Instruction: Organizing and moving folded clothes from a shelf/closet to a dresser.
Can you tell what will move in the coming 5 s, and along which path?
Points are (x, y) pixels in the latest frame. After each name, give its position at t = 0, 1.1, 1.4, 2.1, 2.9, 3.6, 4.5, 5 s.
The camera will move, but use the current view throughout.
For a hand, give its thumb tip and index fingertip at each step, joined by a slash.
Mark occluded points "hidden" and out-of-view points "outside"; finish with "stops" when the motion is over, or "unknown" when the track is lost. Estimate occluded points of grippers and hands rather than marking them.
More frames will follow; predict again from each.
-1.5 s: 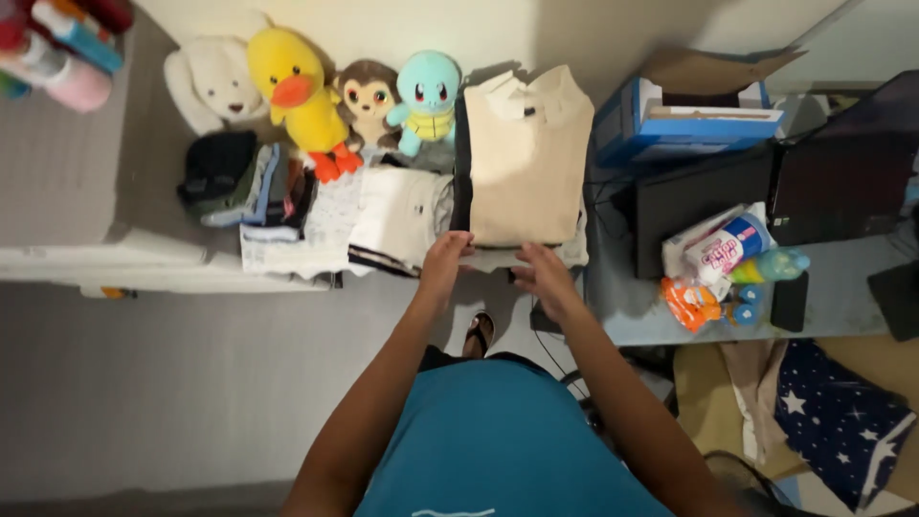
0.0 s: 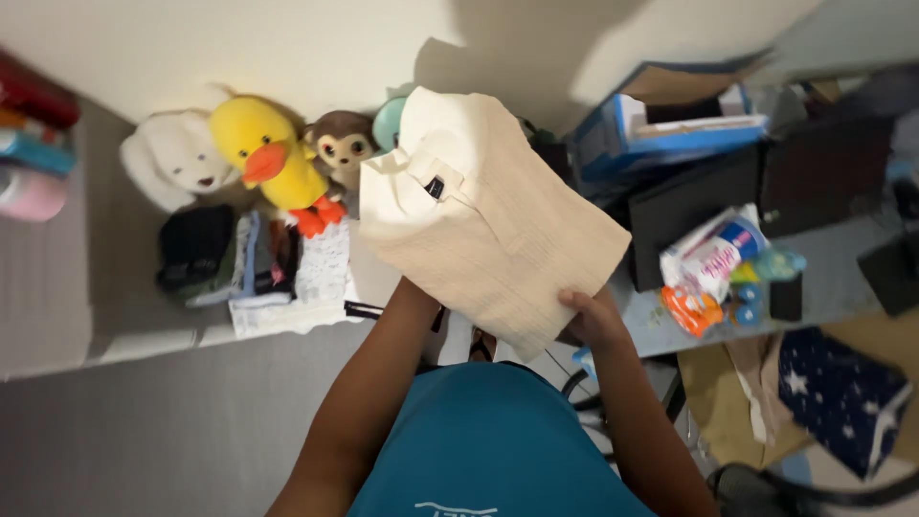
cream ribbed polo shirt: (491, 223) (140, 302) (7, 288) outside outside outside outside outside
left hand: (476, 222)/(479, 191) outside outside outside outside outside outside outside
right hand: (567, 295)/(556, 260) (208, 315)/(191, 276) (52, 313)/(66, 265) outside outside outside outside outside

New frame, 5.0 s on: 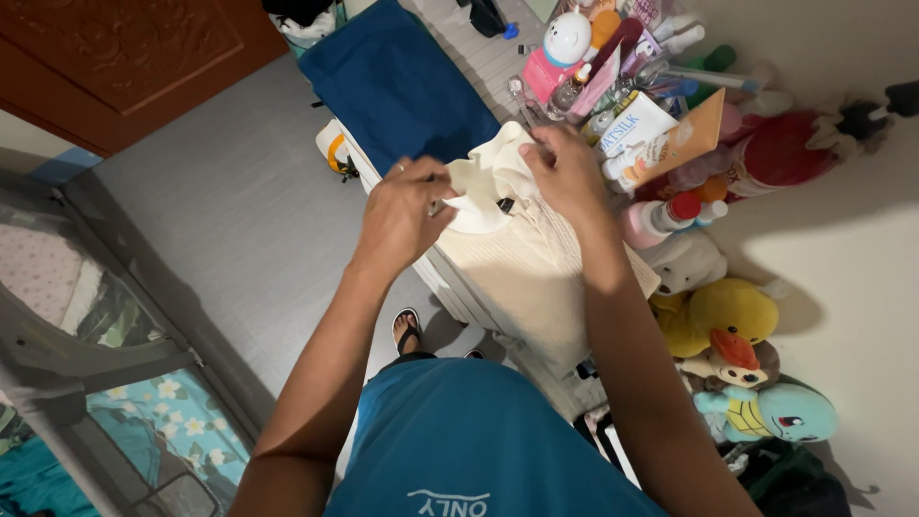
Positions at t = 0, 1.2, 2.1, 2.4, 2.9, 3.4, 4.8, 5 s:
left hand: (447, 213)/(454, 197) (435, 204)/(440, 194) (458, 187)/(459, 197) (438, 170)/(441, 174) (439, 172)/(434, 176) (442, 178)/(444, 168) (519, 151)/(518, 130) (503, 130)/(506, 124)
right hand: (522, 149)/(536, 138) (504, 239)/(494, 232) (513, 146)/(521, 136) (544, 139)/(541, 141) (552, 129)/(551, 123) (547, 161)/(541, 153) (546, 168)/(541, 171) (527, 184)/(538, 164)

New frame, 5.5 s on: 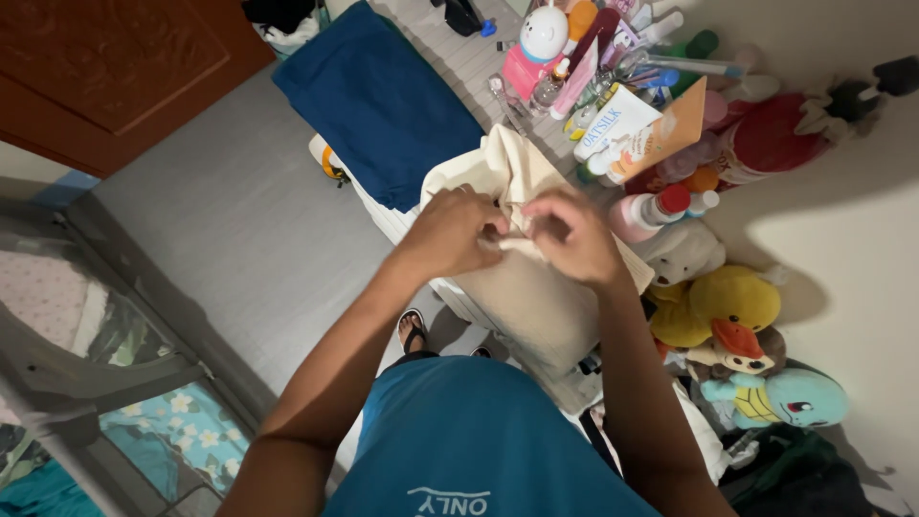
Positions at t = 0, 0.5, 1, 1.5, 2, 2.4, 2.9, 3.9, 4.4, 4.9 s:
left hand: (497, 255)/(498, 235) (469, 211)/(473, 208) (444, 225)/(442, 219) (441, 198)/(428, 178) (462, 234)/(451, 210) (478, 214)/(476, 206) (478, 208)/(484, 201) (507, 217)/(499, 213) (500, 208)/(492, 211) (528, 171)/(512, 170)
right hand: (539, 232)/(529, 213) (521, 223)/(526, 218) (523, 158)/(507, 141) (533, 150)/(538, 141) (530, 160)/(510, 137) (517, 192)/(514, 180) (529, 187)/(521, 178) (551, 173)/(543, 174) (522, 213)/(540, 152) (537, 160)/(537, 150)

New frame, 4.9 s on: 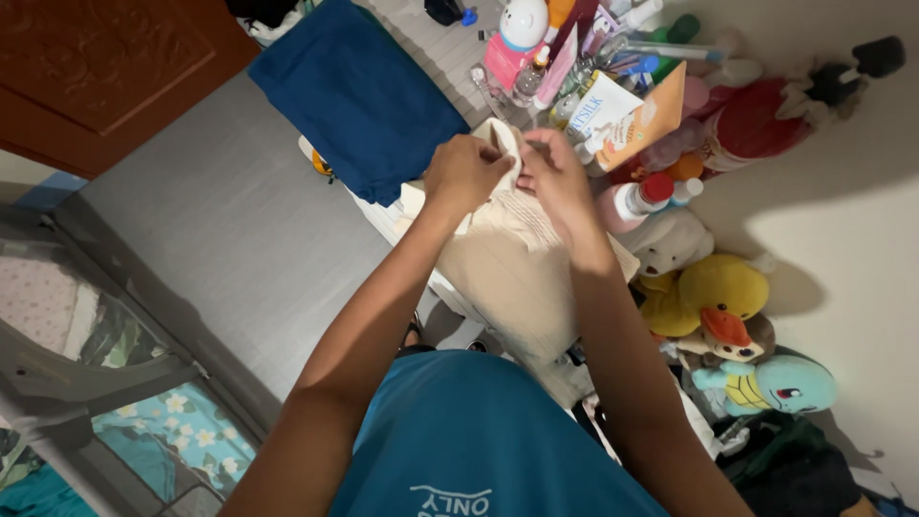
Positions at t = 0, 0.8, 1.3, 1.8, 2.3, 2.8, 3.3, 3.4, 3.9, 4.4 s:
left hand: (513, 160)/(498, 160) (496, 137)/(485, 138) (475, 135)/(475, 99) (425, 205)/(414, 191) (435, 213)/(402, 196) (434, 204)/(411, 195) (469, 236)/(451, 205) (469, 236)/(450, 205) (492, 266)/(483, 246) (633, 381)/(622, 371)
right hand: (523, 150)/(523, 140) (504, 151)/(501, 144) (499, 160)/(501, 150) (498, 187)/(496, 149) (504, 179)/(516, 131) (531, 165)/(542, 148) (492, 232)/(468, 213) (492, 230)/(472, 214) (545, 268)/(555, 231) (675, 365)/(705, 344)

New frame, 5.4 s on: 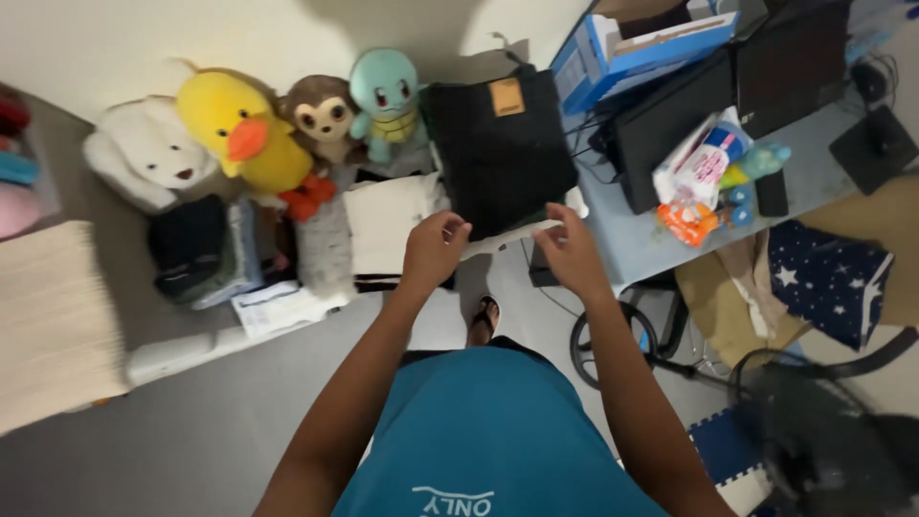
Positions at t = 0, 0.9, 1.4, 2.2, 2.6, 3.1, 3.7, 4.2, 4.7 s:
folded black jeans with tan label: (500, 151) (500, 151) (493, 127) (435, 209) (412, 244) (407, 236) (435, 254) (432, 251) (426, 248)
left hand: (468, 227)/(461, 225) (500, 200)/(476, 205) (429, 175)/(477, 158) (325, 284)/(412, 249) (334, 252)/(390, 213) (358, 243)/(409, 216) (361, 265)/(412, 241) (346, 270)/(396, 243) (344, 274)/(392, 246)
right hand: (535, 231)/(548, 206) (537, 183)/(528, 179) (559, 176)/(547, 164) (483, 190)/(455, 196) (470, 200)/(458, 189) (466, 245)/(466, 183) (438, 165)/(431, 122) (444, 142)/(444, 133) (455, 168)/(439, 154)

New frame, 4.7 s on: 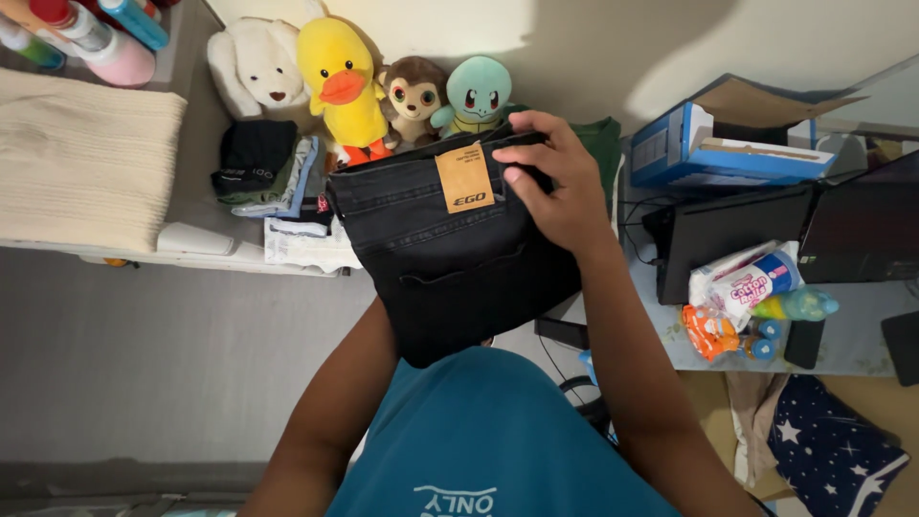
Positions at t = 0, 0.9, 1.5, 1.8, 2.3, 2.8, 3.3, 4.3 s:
folded black jeans with tan label: (454, 241) (462, 253) (465, 256) (468, 256) (479, 259) (500, 254) (548, 274) outside
left hand: (371, 233)/(424, 227) (386, 216)/(437, 209) (387, 218)/(438, 209) (386, 218)/(437, 208) (400, 218)/(449, 209) (417, 212)/(466, 205) (513, 185)/(568, 196) outside
right hand: (510, 175)/(502, 156) (511, 184)/(515, 182) (503, 199)/(505, 211) (517, 191)/(534, 185) (531, 205)/(545, 181) (578, 260)/(615, 222) (614, 318)/(608, 299) outside

